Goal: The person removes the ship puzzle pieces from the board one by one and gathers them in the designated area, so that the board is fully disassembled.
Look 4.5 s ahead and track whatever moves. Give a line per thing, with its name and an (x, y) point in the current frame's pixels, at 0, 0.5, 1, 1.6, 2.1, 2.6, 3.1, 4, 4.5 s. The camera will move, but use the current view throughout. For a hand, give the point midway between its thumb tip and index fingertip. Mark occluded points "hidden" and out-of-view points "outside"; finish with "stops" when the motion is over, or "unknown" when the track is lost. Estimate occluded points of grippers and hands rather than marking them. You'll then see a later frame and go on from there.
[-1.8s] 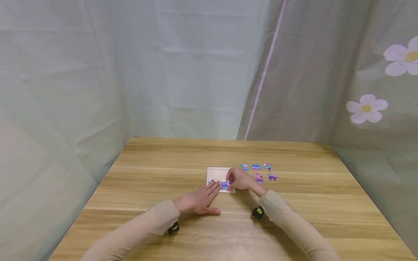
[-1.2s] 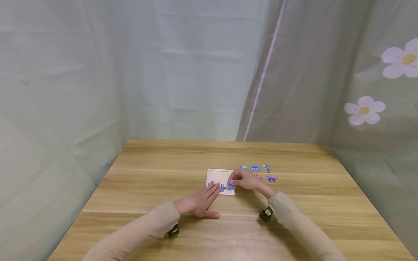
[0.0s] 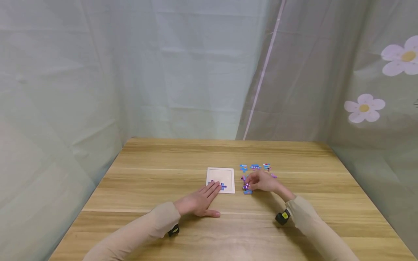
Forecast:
right hand: (240, 187) (242, 189) (241, 187) (236, 184) (230, 184) (220, 186) (214, 188) (214, 188) unknown

